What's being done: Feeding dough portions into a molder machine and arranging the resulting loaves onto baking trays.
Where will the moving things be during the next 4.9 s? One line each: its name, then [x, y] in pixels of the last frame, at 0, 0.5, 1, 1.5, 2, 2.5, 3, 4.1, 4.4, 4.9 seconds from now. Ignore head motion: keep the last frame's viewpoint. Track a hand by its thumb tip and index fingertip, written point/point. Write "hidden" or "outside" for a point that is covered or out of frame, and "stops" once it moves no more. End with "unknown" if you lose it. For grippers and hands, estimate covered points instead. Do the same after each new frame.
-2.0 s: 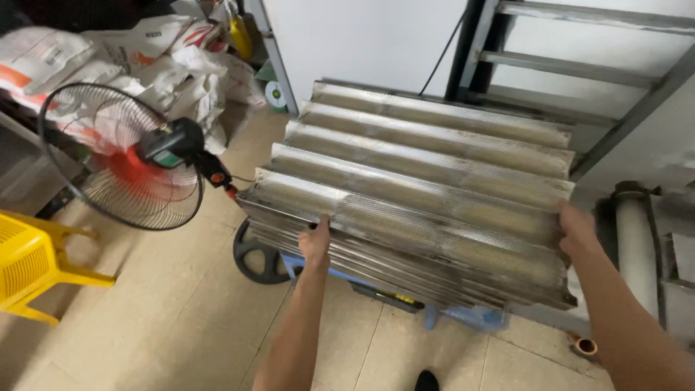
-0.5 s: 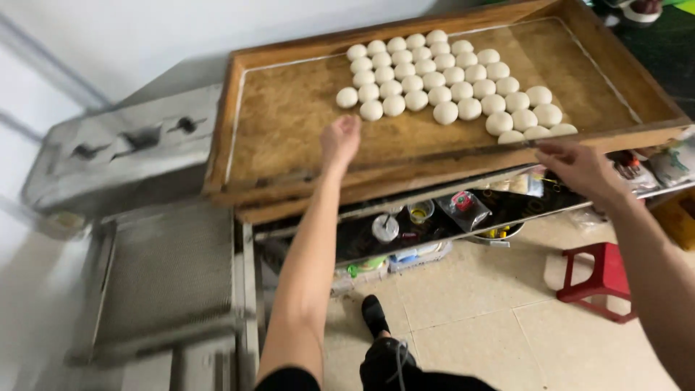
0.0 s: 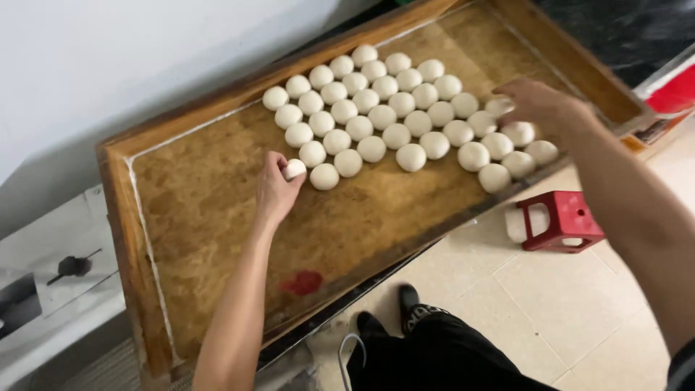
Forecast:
round dough ball: [294, 169] [279, 184] [107, 309] [87, 344] [87, 323] [27, 316] hidden hidden hidden hidden
round dough ball: [324, 176] [272, 170] outside outside outside hidden hidden hidden hidden hidden
round dough ball: [500, 106] [485, 38] [113, 193] [32, 319] hidden hidden hidden hidden hidden hidden
round dough ball: [276, 98] [276, 98] [276, 98] [276, 98] [276, 98] [276, 98] [276, 98] [194, 138] [87, 272] [92, 308]
round dough ball: [289, 116] [289, 116] [289, 116] [289, 116] [289, 116] [289, 116] [289, 116] [199, 120] [59, 249] [50, 298]
round dough ball: [365, 55] [365, 55] [365, 55] [365, 55] [365, 55] [365, 55] [365, 55] [235, 83] [61, 220] [48, 296]
left hand: [302, 174]/[284, 167] [306, 180]/[296, 181] [85, 284]/[66, 276] [41, 341]/[77, 318] [47, 358]/[74, 315] [18, 360]/[54, 316] [256, 114]/[255, 119] [217, 127]/[198, 116] [71, 250]/[71, 244] [57, 311]/[85, 288]
right hand: [506, 124]/[493, 90] [501, 35]/[493, 17] [119, 204]/[88, 180] [24, 308]/[45, 303] [7, 315]/[22, 305] [2, 299]/[13, 286] [249, 97]/[257, 90] [246, 72]/[235, 76] [83, 227]/[47, 201] [52, 297]/[45, 284]

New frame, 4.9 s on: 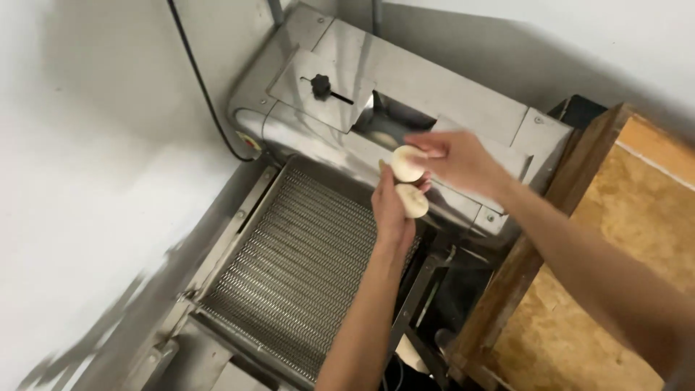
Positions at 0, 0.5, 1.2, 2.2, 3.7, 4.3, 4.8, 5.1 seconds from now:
round dough ball: [412, 200] [411, 184] hidden hidden hidden hidden hidden hidden
round dough ball: [408, 163] [384, 137] hidden hidden hidden hidden hidden hidden
left hand: [380, 163]/[402, 160] [361, 173]/[396, 151] [311, 285]/[338, 252] outside outside outside outside outside
right hand: [410, 163]/[405, 138] [421, 152]/[411, 141] [539, 120]/[532, 101] outside outside outside outside outside

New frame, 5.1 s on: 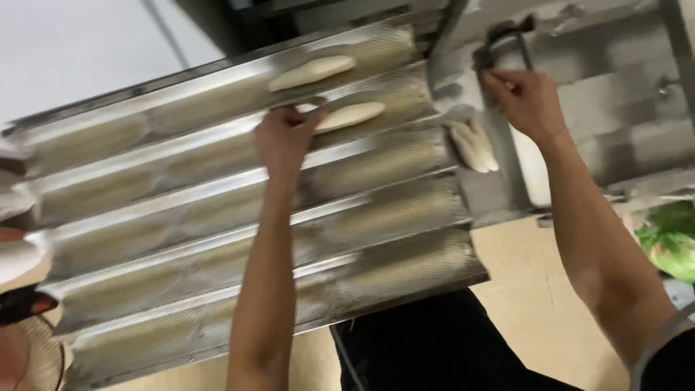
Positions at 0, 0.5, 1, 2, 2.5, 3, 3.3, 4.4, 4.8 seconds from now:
elongated dough loaf: hidden [481, 144] [499, 139] [362, 168] [362, 161] stops
elongated dough loaf: hidden hidden hidden [476, 150] [482, 148] [458, 187] [413, 218] [376, 208] [376, 208]
elongated dough loaf: hidden hidden hidden [458, 148] [458, 148] hidden hidden [460, 139] [472, 173]
left hand: [323, 113]/[305, 129] [389, 129]/[379, 133] [444, 143]/[439, 133] [343, 192]/[339, 171] [326, 159]/[321, 157] [430, 181]/[413, 167] [385, 197]/[401, 189] [345, 206]/[336, 214] [460, 193]/[423, 165]
right hand: [488, 80]/[491, 75] [467, 170]/[479, 155] [531, 130]/[510, 139] [501, 122]/[497, 122] [478, 157]/[494, 139] [492, 200]/[469, 178] [439, 221]/[414, 197] [467, 142]/[472, 137] [511, 184]/[484, 161]

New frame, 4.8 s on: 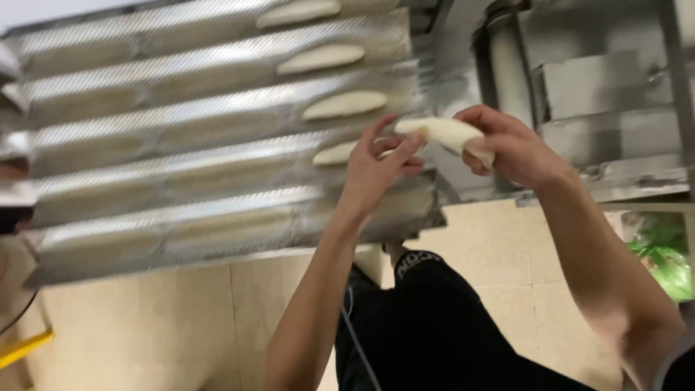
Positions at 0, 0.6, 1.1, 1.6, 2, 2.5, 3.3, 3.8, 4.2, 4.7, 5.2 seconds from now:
elongated dough loaf: [445, 134] [368, 195] [348, 219] [348, 219] [348, 219] [348, 219] hidden hidden hidden hidden hidden
elongated dough loaf: [448, 143] [449, 146] [450, 148] [306, 67] [185, 44] [167, 34] hidden hidden hidden hidden hidden
left hand: [422, 138]/[396, 118] [334, 199]/[315, 192] [366, 150]/[363, 139] [287, 59]/[301, 54] [187, 46]/[184, 43] [226, 63]/[216, 42] outside outside outside outside outside
right hand: [480, 147]/[458, 123] [460, 148]/[448, 134] [459, 139]/[460, 143] [334, 81]/[335, 76] [207, 40]/[182, 26] [355, 32]/[347, 7] outside outside outside outside outside

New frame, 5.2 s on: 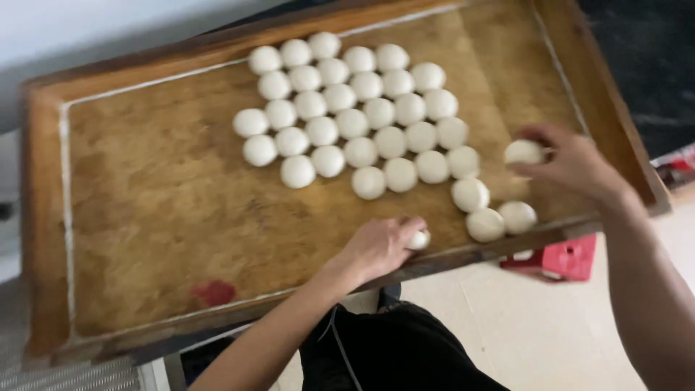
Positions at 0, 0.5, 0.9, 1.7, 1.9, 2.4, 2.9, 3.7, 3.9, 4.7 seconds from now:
round dough ball: [178, 307] [26, 340] outside [13, 316] outside outside hidden hidden hidden hidden
round dough ball: [417, 238] outside outside outside hidden hidden hidden hidden hidden hidden
round dough ball: [525, 154] [172, 146] outside hidden hidden hidden hidden hidden hidden hidden
round dough ball: [251, 123] hidden hidden hidden hidden hidden [310, 150] [226, 202] [198, 219] [56, 314]
round dough ball: [260, 151] [260, 151] [260, 151] [260, 151] [260, 151] [260, 151] [260, 151] [248, 185] [171, 207] outside
round dough ball: [392, 59] [392, 59] [392, 59] [392, 59] [392, 59] [392, 59] [392, 59] [411, 31] [290, 85] outside
left hand: [406, 247]/[417, 233] [15, 283]/[53, 244] outside/[6, 314] outside/[11, 284] outside/[19, 242] [56, 272]/[51, 248] [314, 145]/[292, 149] [264, 200]/[263, 178] [223, 217]/[211, 192] outside/[11, 292]
right hand: [516, 174]/[520, 136] [209, 119]/[205, 125] outside outside outside [14, 188]/outside [369, 106]/[371, 88] [425, 24]/[420, 2] [310, 70]/[293, 75] outside

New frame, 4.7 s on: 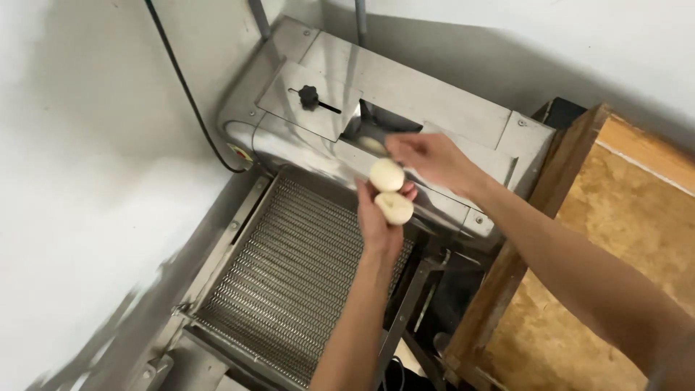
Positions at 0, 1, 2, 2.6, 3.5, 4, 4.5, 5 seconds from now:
round dough ball: [393, 207] [394, 141] hidden hidden hidden hidden hidden hidden
left hand: [352, 176]/[381, 167] [363, 221]/[399, 192] outside outside outside outside outside outside
right hand: [389, 150]/[383, 143] [400, 119]/[398, 109] outside outside outside outside outside outside

